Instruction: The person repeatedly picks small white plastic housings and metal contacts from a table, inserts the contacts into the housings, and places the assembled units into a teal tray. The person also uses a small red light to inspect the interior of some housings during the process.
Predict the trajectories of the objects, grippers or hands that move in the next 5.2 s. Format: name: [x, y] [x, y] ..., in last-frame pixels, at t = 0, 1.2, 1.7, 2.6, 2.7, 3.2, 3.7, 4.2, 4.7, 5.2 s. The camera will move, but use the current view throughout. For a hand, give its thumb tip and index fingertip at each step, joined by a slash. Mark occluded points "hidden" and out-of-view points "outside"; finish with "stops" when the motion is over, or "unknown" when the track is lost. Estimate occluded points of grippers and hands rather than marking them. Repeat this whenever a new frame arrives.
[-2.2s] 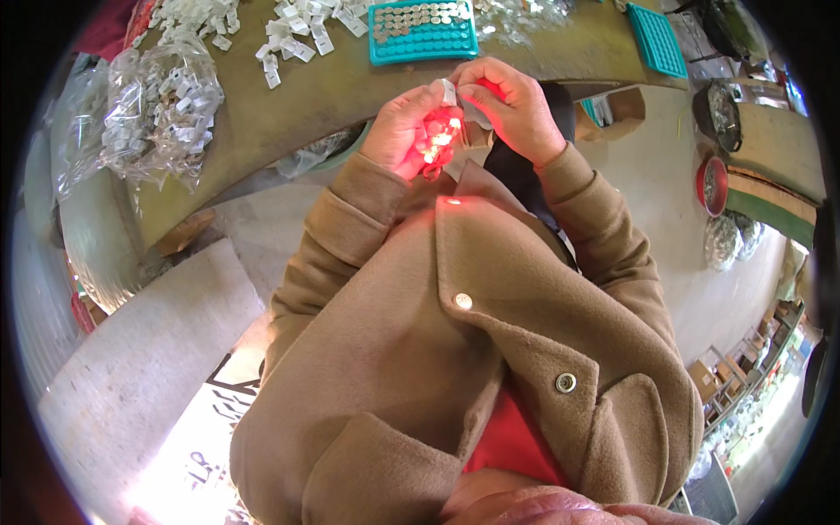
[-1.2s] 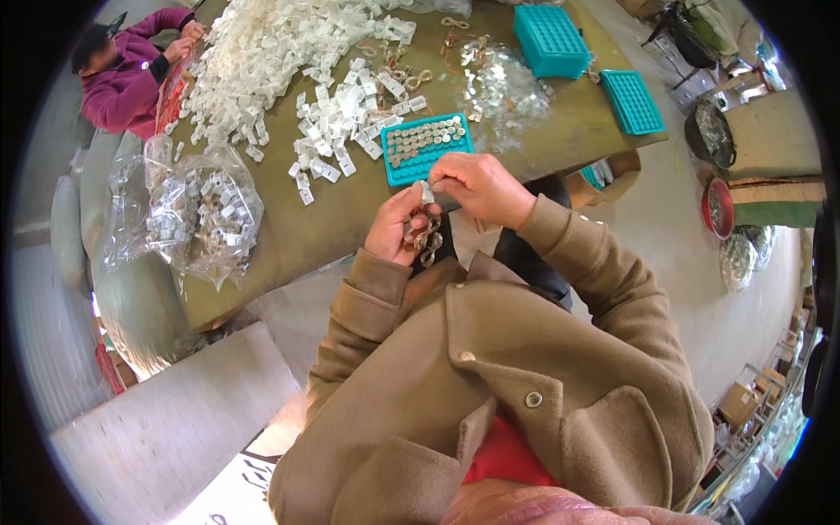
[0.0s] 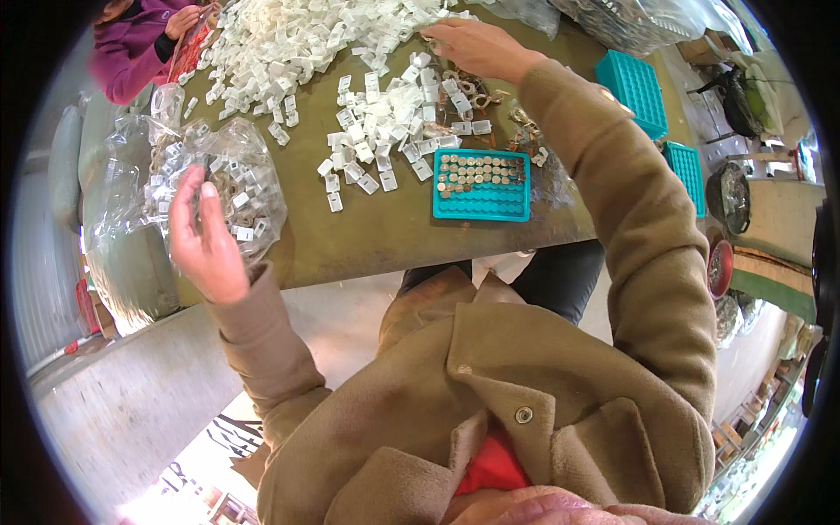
coiled LED wire with small circuit board: [434, 46] [434, 113] [387, 207] [401, 240] [416, 236] [445, 260] [437, 274] [442, 266] [450, 275] [461, 264]
white hinged plastic housing: hidden hidden hidden hidden hidden hidden [346, 205] [425, 236] [427, 228] [444, 219]
left hand: [209, 186]/[200, 168] [375, 157]/[385, 134] [380, 178]/[392, 174] [418, 231]/[416, 226] [426, 235]/[425, 231] [364, 212]/[363, 197] [356, 207]/[346, 195] [419, 245]/[423, 222] [421, 240]/[420, 213] [438, 240]/[438, 215]
right hand: [439, 46]/[429, 34] [450, 92]/[439, 74] [394, 163]/[381, 147] [425, 219]/[425, 213] [436, 221]/[435, 216] [456, 226]/[458, 226] [436, 251]/[440, 253] [434, 231]/[435, 230] [446, 239]/[442, 241] [450, 237]/[446, 231]

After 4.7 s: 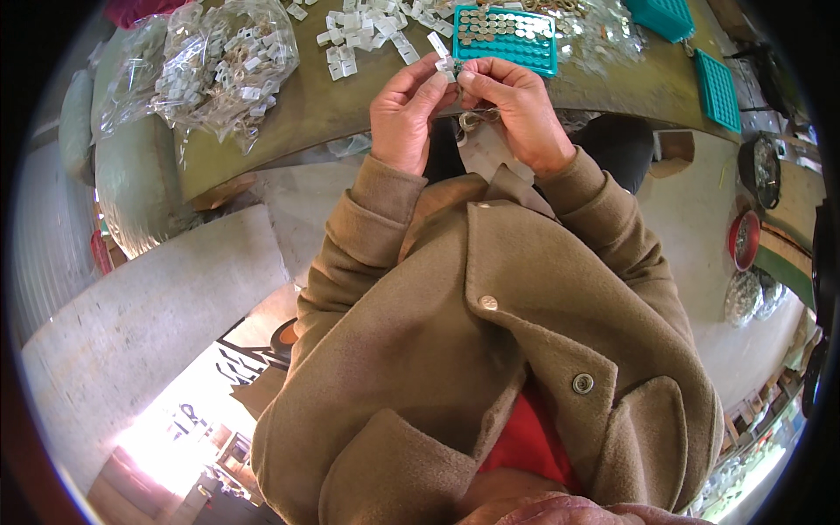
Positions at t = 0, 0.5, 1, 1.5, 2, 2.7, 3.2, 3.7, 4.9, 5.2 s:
coiled LED wire with small circuit board: [470, 119] [483, 109] [504, 91] [510, 97] [527, 106] [536, 106] [535, 103] [532, 113] [529, 108] [546, 115]
white hinged plastic housing: [445, 66] [464, 58] [446, 74] [454, 74] [498, 73] [508, 62] [508, 56] [513, 65] [513, 65] [521, 70]
left hand: [438, 77]/[438, 56] [457, 77]/[457, 58] [435, 76]/[446, 69] [438, 78]/[447, 71] [492, 82]/[500, 79] [495, 67]/[511, 69] [504, 65]/[509, 61] [507, 80]/[512, 70] [506, 77]/[515, 74] [521, 83]/[522, 69]
right hand: [466, 74]/[461, 78] [470, 76]/[465, 73] [480, 87]/[476, 73] [490, 89]/[492, 82] [566, 41]/[565, 38] [544, 40]/[538, 27] [539, 47]/[543, 38] [524, 77]/[521, 72] [526, 66]/[525, 58] [535, 78]/[534, 71]

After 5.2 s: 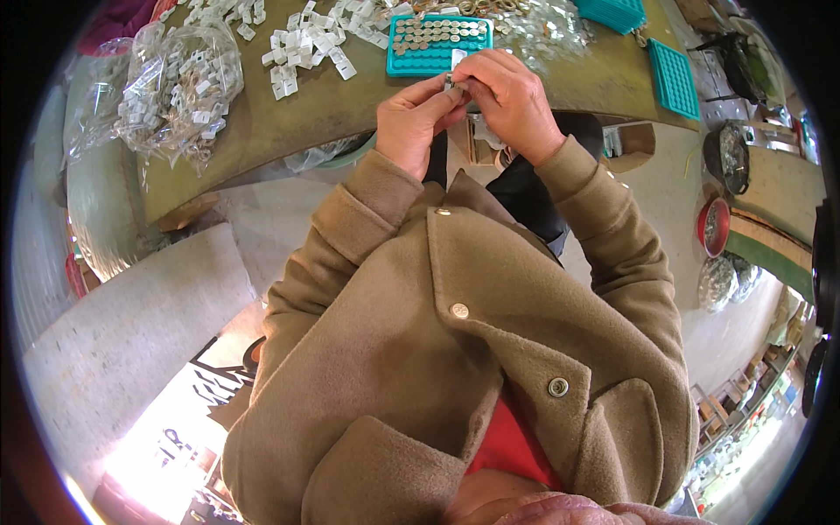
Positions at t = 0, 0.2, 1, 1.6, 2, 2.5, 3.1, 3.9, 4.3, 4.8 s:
coiled LED wire with small circuit board: [483, 118] [496, 123] [536, 138] [543, 142] [466, 146] [465, 153] [452, 157] [442, 145] [428, 139] [428, 128]
white hinged plastic housing: [454, 75] [474, 74] [531, 94] [535, 117] [467, 88] [476, 102] [484, 101] [468, 86] [457, 80] [458, 69]
left hand: [455, 89]/[457, 75] [468, 87]/[472, 74] [513, 88]/[521, 91] [530, 114]/[538, 118] [460, 83]/[475, 90] [462, 94]/[486, 104] [472, 90]/[488, 102] [452, 76]/[469, 89] [446, 71]/[459, 88] [458, 68]/[457, 75]
right hand: [469, 82]/[466, 75] [479, 76]/[484, 61] [544, 92]/[521, 82] [557, 119]/[556, 95] [508, 112]/[510, 85] [522, 114]/[522, 101] [506, 107]/[505, 101] [485, 87]/[485, 84] [479, 86]/[477, 82] [476, 74]/[472, 65]

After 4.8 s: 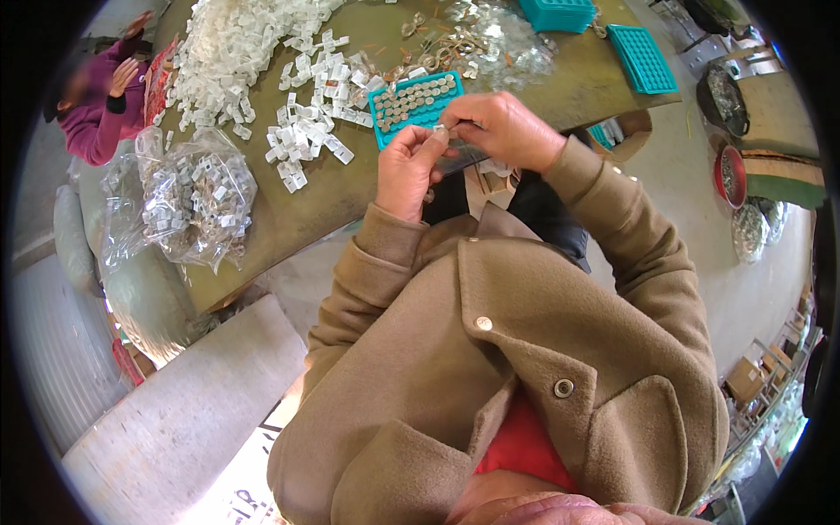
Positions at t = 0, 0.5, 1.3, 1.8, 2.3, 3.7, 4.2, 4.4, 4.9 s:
coiled LED wire with small circuit board: [429, 194] [447, 185] [426, 166] hidden hidden [350, 183] stops
white hinged plastic housing: [440, 131] hidden hidden [317, 93] hidden hidden hidden hidden hidden
coiled LED wire with small circuit board: hidden [432, 62] [432, 24] [362, 70] [358, 87] [338, 126] [346, 139] [351, 143] [376, 141]
left hand: [440, 131]/[440, 137] [426, 121]/[431, 127] [396, 99]/[406, 93] [337, 68]/[335, 65] [344, 88]/[346, 84] [322, 125]/[322, 117] [323, 124]/[327, 121] [320, 122]/[325, 122] [339, 121]/[338, 115]
right hand: [457, 132]/[451, 124] [451, 64]/[442, 52] [441, 10]/outside [363, 62]/[351, 52] [361, 88]/[345, 70] [338, 118]/[332, 108] [336, 128]/[327, 118] [337, 131]/[328, 120] [359, 90]/[361, 80]

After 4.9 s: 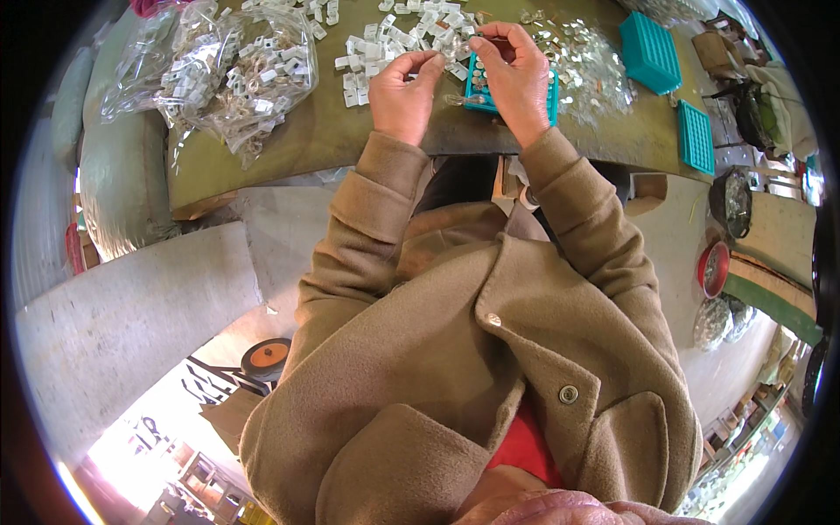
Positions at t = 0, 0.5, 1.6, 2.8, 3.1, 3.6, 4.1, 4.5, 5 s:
coiled LED wire with small circuit board: [422, 124] [419, 127] [441, 183] hidden hidden hidden [438, 156] [429, 168] [428, 180]
coiled LED wire with small circuit board: [465, 94] [478, 80] [459, 125] [454, 132] [466, 138] [457, 145] [472, 137] [450, 118] [457, 120]
white hinged plastic housing: hidden hidden hidden [431, 84] [430, 85] [440, 85] [452, 84] [446, 87] [442, 89]
left hand: [438, 59]/[436, 54] [417, 54]/[429, 52] [456, 112]/[456, 108] [415, 95]/[417, 86] [421, 97]/[426, 87] [434, 103]/[429, 82] [446, 105]/[445, 82] [437, 105]/[441, 88] [439, 103]/[440, 97]
right hand: [475, 42]/[480, 35] [492, 56]/[486, 48] [468, 102]/[470, 99] [440, 94]/[445, 96] [459, 95]/[456, 96] [456, 107]/[450, 107] stops

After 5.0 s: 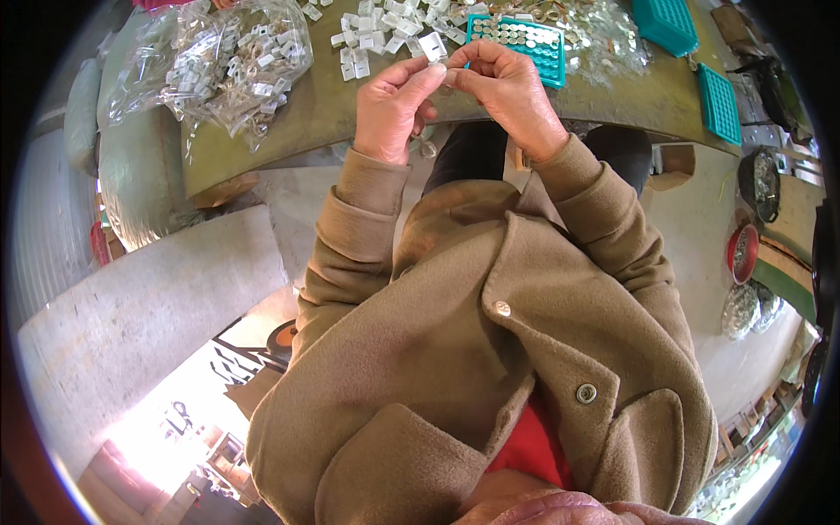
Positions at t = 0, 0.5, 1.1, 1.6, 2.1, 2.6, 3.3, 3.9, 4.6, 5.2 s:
coiled LED wire with small circuit board: [428, 147] [441, 147] [465, 164] [491, 155] [496, 138] [497, 136] [497, 139] [497, 140] [495, 140] [503, 144]
white hinged plastic housing: hidden hidden [430, 124] [479, 117] [486, 100] hidden hidden hidden hidden hidden
coiled LED wire with small circuit board: [453, 84] [459, 86] [486, 110] [528, 119] [531, 104] [533, 102] [531, 111] [529, 106] [521, 103] [521, 105]
white hinged plastic housing: [434, 54] [423, 60] [449, 72] [504, 72] [512, 54] [515, 50] [522, 61] [516, 58] [506, 53] [523, 63]
left hand: [433, 67]/[436, 62] [413, 62]/[432, 58] [434, 75]/[451, 72] [499, 81]/[508, 81] [511, 65]/[517, 65] [513, 61]/[519, 61] [518, 75]/[519, 68] [508, 66]/[511, 68] [503, 68]/[510, 69] [522, 79]/[523, 68]
right hand: [445, 71]/[448, 69] [468, 69]/[469, 56] [507, 87]/[509, 78] [560, 37]/[560, 34] [562, 36]/[559, 28] [558, 42]/[560, 36] [535, 78]/[535, 66] [536, 68]/[530, 63] [530, 57]/[530, 42] [536, 75]/[533, 67]

